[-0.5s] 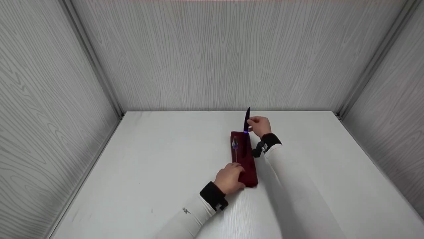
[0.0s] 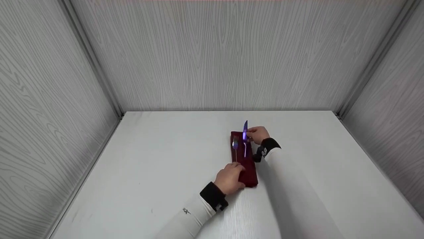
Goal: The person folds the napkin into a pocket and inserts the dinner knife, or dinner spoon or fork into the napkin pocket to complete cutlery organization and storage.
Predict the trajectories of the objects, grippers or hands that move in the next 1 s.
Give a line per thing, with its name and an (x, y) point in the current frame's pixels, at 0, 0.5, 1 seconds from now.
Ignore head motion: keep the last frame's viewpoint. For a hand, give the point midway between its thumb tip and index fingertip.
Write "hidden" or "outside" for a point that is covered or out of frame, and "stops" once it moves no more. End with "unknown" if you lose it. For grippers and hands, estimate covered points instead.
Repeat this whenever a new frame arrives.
iridescent dinner knife: (245, 141) (245, 153) (246, 156)
right hand: (244, 129) (243, 140) (244, 146)

